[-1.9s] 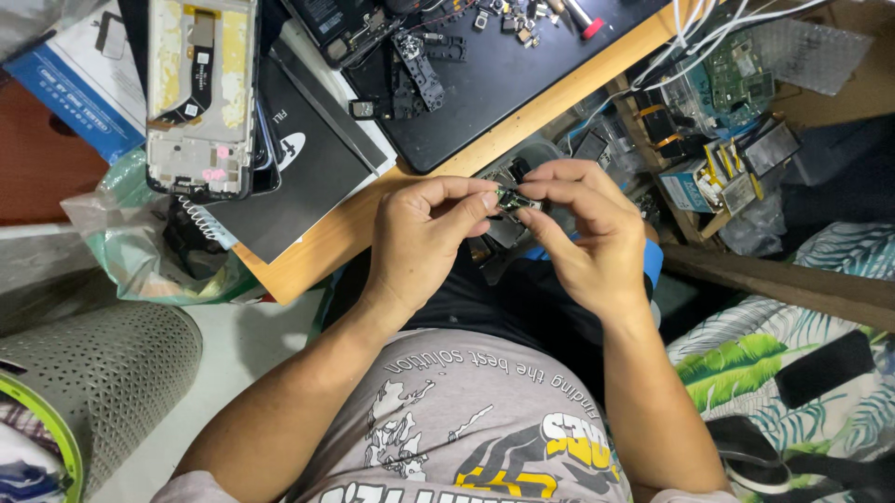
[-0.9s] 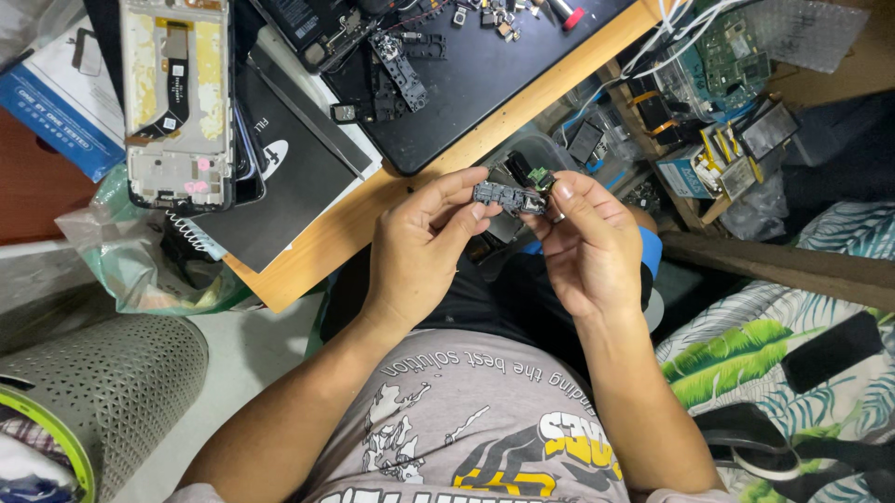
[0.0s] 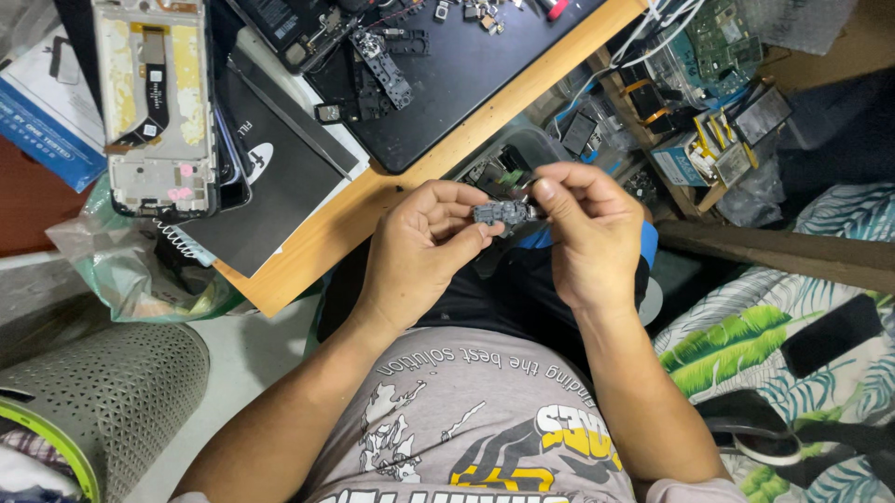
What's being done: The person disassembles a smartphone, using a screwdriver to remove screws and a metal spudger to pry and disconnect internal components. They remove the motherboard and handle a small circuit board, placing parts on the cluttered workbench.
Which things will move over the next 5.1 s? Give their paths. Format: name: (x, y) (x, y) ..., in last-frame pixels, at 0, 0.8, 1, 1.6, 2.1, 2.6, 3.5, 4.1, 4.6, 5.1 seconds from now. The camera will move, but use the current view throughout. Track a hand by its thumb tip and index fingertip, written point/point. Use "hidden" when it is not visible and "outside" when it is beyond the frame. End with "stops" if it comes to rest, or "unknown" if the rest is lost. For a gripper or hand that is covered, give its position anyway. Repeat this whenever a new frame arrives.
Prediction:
small green circuit board with thin wire: (517, 180) (518, 210) (512, 205) (531, 206) (533, 208) (541, 205) (531, 215) (527, 217) (522, 235) (528, 219)
black plastic phone speaker module: (503, 212) (506, 194) (496, 183) (497, 194) (503, 202) stops
left hand: (487, 227)/(485, 201) (496, 209)/(498, 177) (501, 210)/(497, 182) (495, 208)/(492, 164) (497, 213)/(495, 175) (495, 215)/(495, 178) (502, 221)/(497, 185) (497, 222)/(498, 184) (490, 218)/(491, 183) (490, 218)/(487, 188)
right hand: (546, 187)/(548, 171) (547, 218)/(544, 209) (540, 218)/(542, 206) (559, 216)/(558, 207) (564, 215)/(562, 206) (571, 212)/(568, 202) (555, 228)/(573, 225) (539, 234)/(550, 230) (542, 247)/(548, 244) (550, 237)/(556, 222)

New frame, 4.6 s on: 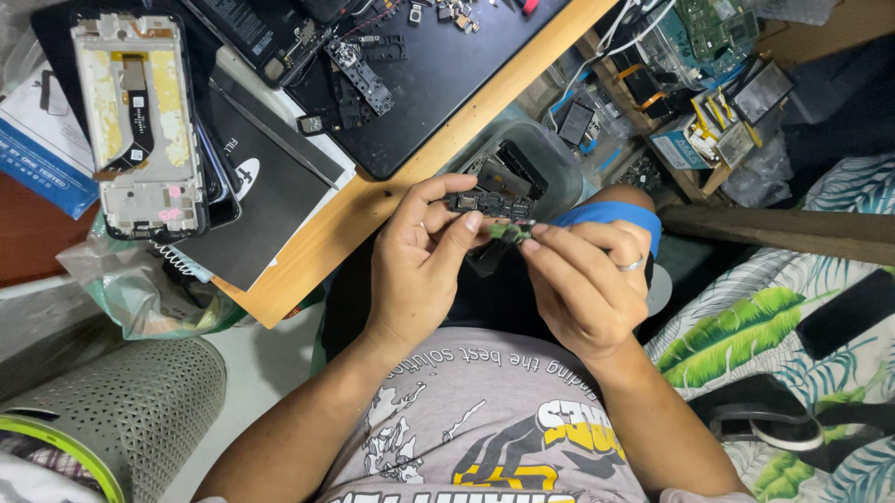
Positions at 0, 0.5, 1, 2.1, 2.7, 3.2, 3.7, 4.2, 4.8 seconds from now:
small green circuit board with thin wire: (506, 232) (516, 215) (511, 215) (516, 219) (517, 218) (509, 216) (507, 212) stops
black plastic phone speaker module: (487, 204) (483, 205) (485, 209) (489, 230) (498, 230) (497, 228) (495, 225) (488, 234) (482, 236)
left hand: (474, 217)/(474, 182) (475, 217)/(470, 187) (479, 223)/(481, 187) (475, 221)/(473, 214) (492, 247)/(491, 230) (493, 247)/(489, 229) (496, 249)/(496, 215) (484, 222)/(493, 209) (474, 217)/(489, 216)
right hand: (529, 243)/(531, 240) (540, 232)/(545, 216) (537, 223)/(542, 208) (524, 233)/(519, 228) (526, 233)/(520, 235) (522, 232)/(519, 236) (516, 228)/(517, 226) (514, 225)/(510, 216) (515, 225)/(516, 186)

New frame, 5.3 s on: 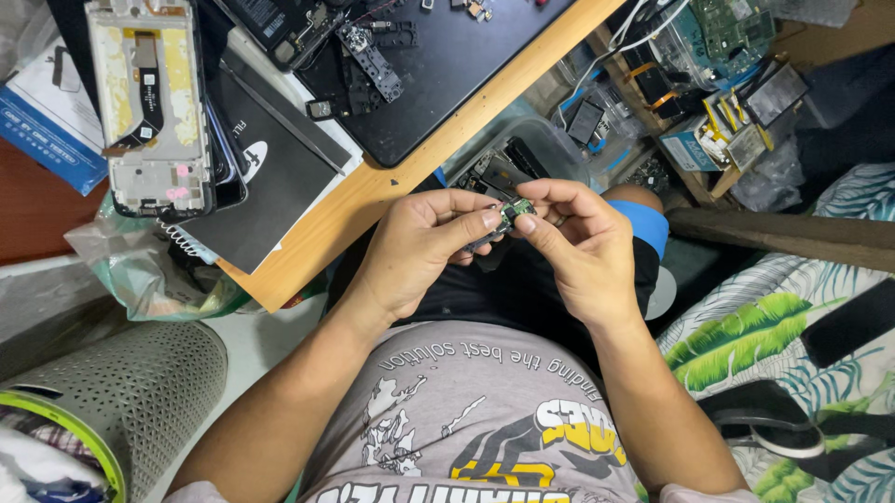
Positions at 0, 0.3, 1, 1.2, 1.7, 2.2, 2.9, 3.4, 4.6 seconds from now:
small green circuit board with thin wire: (515, 214) (514, 215) (523, 219) (525, 218) (532, 208) (531, 206) (522, 219) (522, 219) (507, 220)
black plastic phone speaker module: (485, 238) (485, 224) (513, 212) stops
left hand: (493, 217)/(504, 212) (489, 231)/(500, 206) (480, 223)/(496, 216) (479, 224)/(497, 212) (480, 227)/(500, 201) (498, 232)/(508, 196) (508, 238)/(510, 198) (515, 241)/(515, 199) (489, 211)/(495, 207)
right hand: (523, 222)/(526, 187) (522, 225)/(529, 190) (532, 222)/(549, 206) (533, 222)/(549, 200) (541, 223)/(552, 200) (542, 223)/(546, 208) (549, 216)/(539, 218) (547, 217)/(533, 221) (514, 243)/(538, 214)

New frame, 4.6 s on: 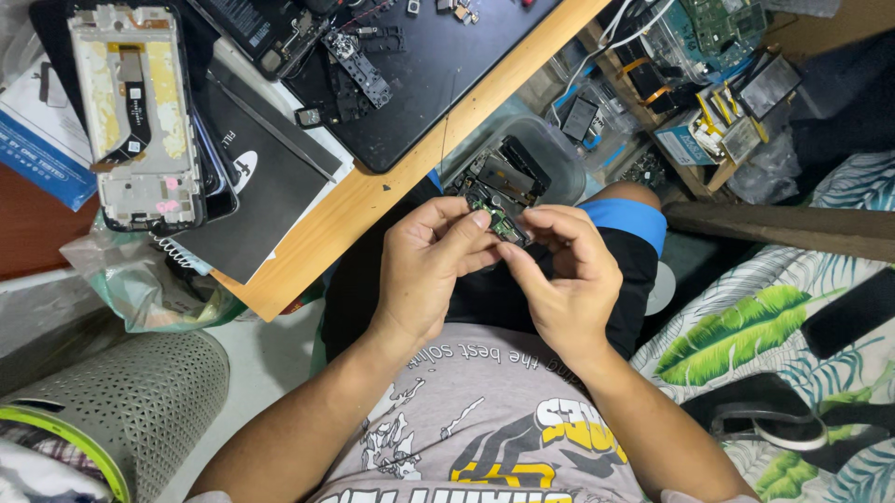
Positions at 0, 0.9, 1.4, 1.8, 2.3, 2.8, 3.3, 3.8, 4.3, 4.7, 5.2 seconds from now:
small green circuit board with thin wire: (498, 224) (499, 211) (504, 214) (502, 207) (508, 205) (540, 210) (523, 210) (519, 208) (517, 205) (515, 208) (512, 211)
black plastic phone speaker module: (499, 211) (508, 206) (505, 203) (496, 195) (511, 186) (512, 200) (508, 224) (495, 224) (489, 220) stops
left hand: (479, 215)/(486, 211) (481, 214)/(494, 207) (490, 217)/(492, 206) (497, 225)/(493, 193) (503, 234)/(499, 180) (492, 233)/(501, 183) (496, 238)/(514, 196) (491, 237)/(509, 202) (496, 229)/(511, 200) (494, 229)/(509, 203) (495, 220)/(502, 209)
right hand: (506, 246)/(527, 217) (523, 236)/(535, 213) (521, 235)/(531, 213) (514, 230)/(519, 217) (518, 226)/(524, 214) (559, 221)/(571, 205) (551, 204)/(545, 186) (548, 202)/(542, 184) (545, 197)/(542, 181) (546, 199)/(542, 184) (535, 208)/(536, 187)

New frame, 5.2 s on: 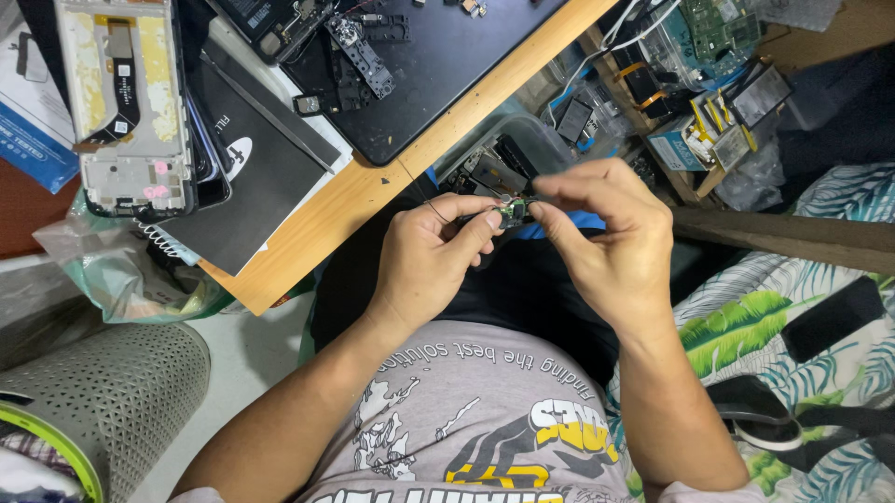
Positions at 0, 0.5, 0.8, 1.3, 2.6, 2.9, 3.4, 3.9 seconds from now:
small green circuit board with thin wire: (515, 210) (517, 212) (515, 209) (511, 210) (504, 209) (510, 209) (505, 218) (494, 224)
left hand: (497, 218)/(504, 207) (499, 222)/(505, 207) (498, 219)/(503, 208) (491, 215)/(499, 206) (477, 223)/(501, 205) (476, 223)/(501, 206) (491, 233)/(504, 214) (488, 238)/(499, 208)
right hand: (539, 207)/(541, 186) (540, 209)/(537, 207) (541, 204)/(537, 199) (533, 208)/(539, 193) (532, 210)/(529, 203) (537, 216)/(541, 207) (528, 232)/(532, 221) (519, 244)/(521, 227)

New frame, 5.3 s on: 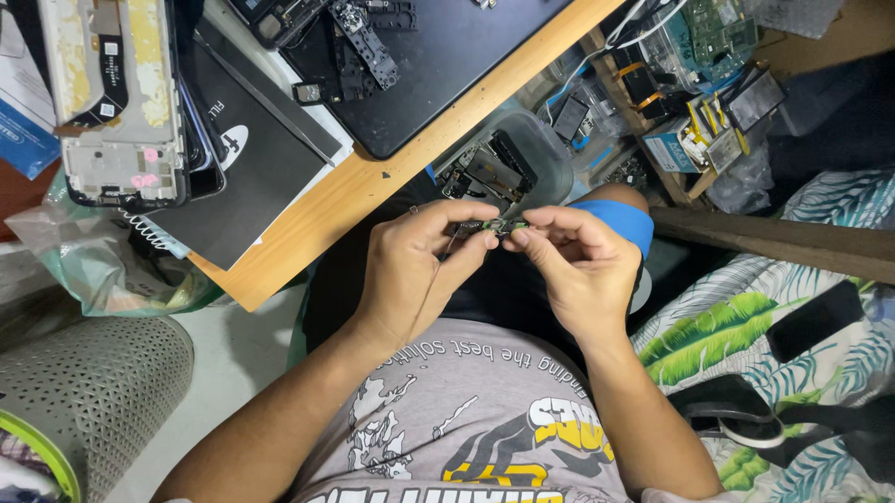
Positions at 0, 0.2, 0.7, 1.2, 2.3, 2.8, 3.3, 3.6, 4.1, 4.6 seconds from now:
small green circuit board with thin wire: (505, 226) (502, 231) (503, 252) (506, 257) hidden (516, 242) (508, 231) (511, 232) (507, 234) (510, 220)
black plastic phone speaker module: (478, 228) (477, 234) (509, 245) (508, 250) (512, 262) (484, 242) (480, 225) (491, 232) (477, 229) (479, 212)
left hand: (490, 240)/(491, 210) (485, 241)/(488, 213) (485, 261)/(474, 255) (492, 271)/(495, 259) (493, 279)/(493, 270) (495, 273)/(498, 214) (497, 244)/(498, 210) (482, 219)/(498, 207) (493, 238)/(495, 216) (496, 226)/(489, 188)
right hand: (525, 236)/(531, 217) (524, 238)/(530, 221) (521, 248)/(536, 244) (526, 260)/(536, 253) (524, 258)/(538, 253) (532, 247)/(536, 234) (521, 241)/(529, 227) (527, 243)/(530, 225) (520, 243)/(523, 223) (518, 231)/(522, 215)

